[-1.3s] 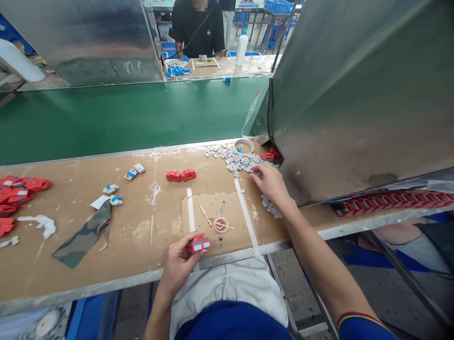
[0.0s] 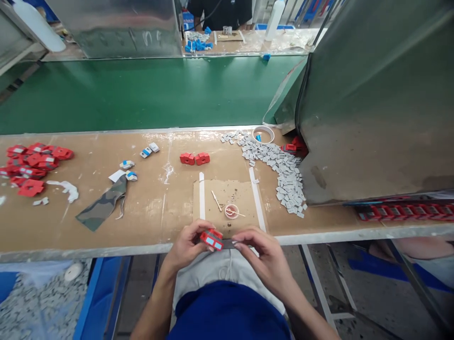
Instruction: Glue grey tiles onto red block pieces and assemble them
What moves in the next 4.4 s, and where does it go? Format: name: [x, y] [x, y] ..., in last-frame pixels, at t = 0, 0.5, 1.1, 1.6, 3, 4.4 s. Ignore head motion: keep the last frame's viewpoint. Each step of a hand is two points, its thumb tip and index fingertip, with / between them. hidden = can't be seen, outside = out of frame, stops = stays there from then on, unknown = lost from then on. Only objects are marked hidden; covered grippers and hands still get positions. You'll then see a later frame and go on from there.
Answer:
small grey tile: [235, 243] [219, 235] [217, 237] [219, 236] hidden hidden
left hand: [216, 247]/[214, 230] [215, 246]/[216, 230] [216, 245]/[218, 237] [217, 244]/[219, 238] [216, 245]/[216, 239] [215, 245]/[217, 233]
right hand: [238, 239]/[234, 241] [220, 234]/[219, 238] [221, 235]/[223, 249] [224, 239]/[223, 250] [221, 245]/[220, 236] [221, 247]/[223, 236]

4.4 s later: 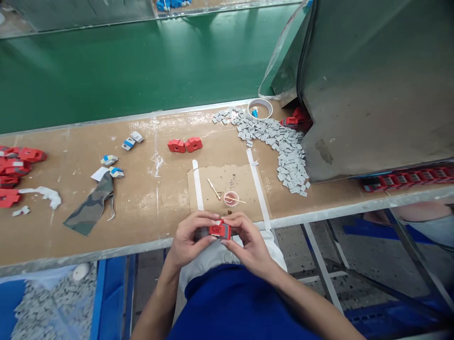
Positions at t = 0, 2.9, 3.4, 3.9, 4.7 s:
red block with grey tiles and blue windows: [220, 230] [345, 184] [344, 183] [346, 189] [313, 205]
right hand: [222, 239]/[223, 227] [340, 186]/[338, 185] [339, 187]/[338, 184] [334, 190]/[345, 184] [308, 216]/[313, 203]

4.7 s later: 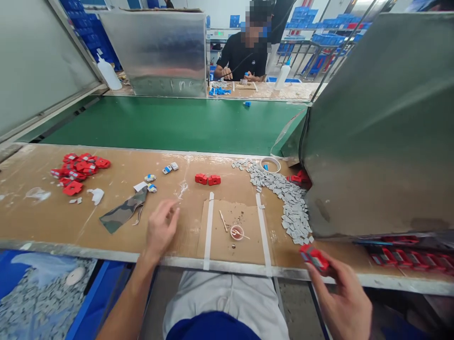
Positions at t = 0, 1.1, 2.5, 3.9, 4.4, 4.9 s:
red block with grey tiles and blue windows: [314, 257] [224, 255] stops
thin glue applicator stick: [242, 235] [238, 232] [238, 246] [235, 252] [235, 255] [231, 253]
left hand: [178, 212]/[182, 204] [230, 265]/[230, 247] [227, 262]/[225, 248] stops
right hand: [309, 267]/[316, 257] [243, 234]/[237, 232] [245, 243]/[247, 253] [238, 250]/[239, 260] [236, 251]/[239, 261] [233, 249]/[236, 258]

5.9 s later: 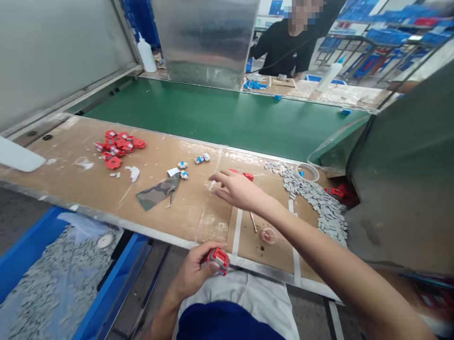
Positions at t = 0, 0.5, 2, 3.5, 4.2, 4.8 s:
red block with grey tiles and blue windows: [218, 260] [194, 262] [267, 256] [272, 269] [261, 269] [255, 267]
white, blue and yellow block piece: [184, 175] [188, 180] [280, 252] [275, 253] [267, 255] [259, 254]
left hand: [219, 266]/[225, 250] [189, 272]/[199, 250] [271, 255]/[270, 238] [268, 285]/[266, 245] [249, 266]/[253, 257] [242, 260]/[246, 260]
right hand: [215, 190]/[211, 182] [189, 183]/[186, 179] [278, 266]/[278, 246] [280, 285]/[283, 246] [251, 269]/[266, 235] [250, 267]/[261, 238]

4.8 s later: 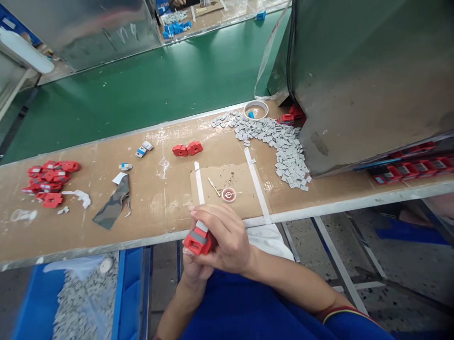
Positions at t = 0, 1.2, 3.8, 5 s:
red block with grey tiles and blue windows: [198, 242] [209, 230] hidden [191, 265]
white, blue and yellow block piece: [201, 227] [211, 216] hidden [199, 248]
left hand: [187, 241]/[204, 233] [181, 227]/[195, 211] unknown
right hand: [180, 250]/[186, 216] [180, 235]/[183, 202] [173, 262]/[179, 224] [197, 272]/[198, 224]

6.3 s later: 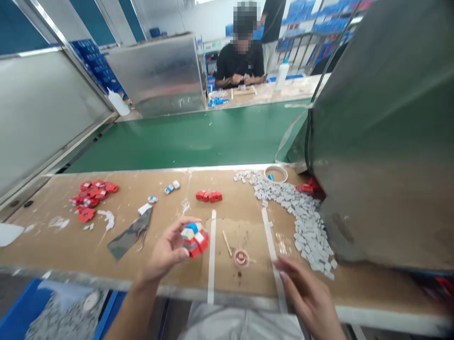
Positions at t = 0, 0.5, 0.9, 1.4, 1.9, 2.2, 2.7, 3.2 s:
red block with grey tiles and blue windows: [196, 243] [212, 138] [212, 151] stops
white, blue and yellow block piece: [190, 230] [212, 133] [210, 147] stops
red block with blue windows: [202, 195] [202, 195] [202, 195] [204, 199] [189, 235] [196, 251] [206, 269] [218, 270]
left hand: [191, 245]/[199, 218] [216, 144]/[211, 138] [192, 179]/[194, 171] [206, 203]/[207, 198] [183, 236]/[188, 228] [209, 253]/[205, 237] [200, 269]/[214, 250] [213, 268]/[220, 257]

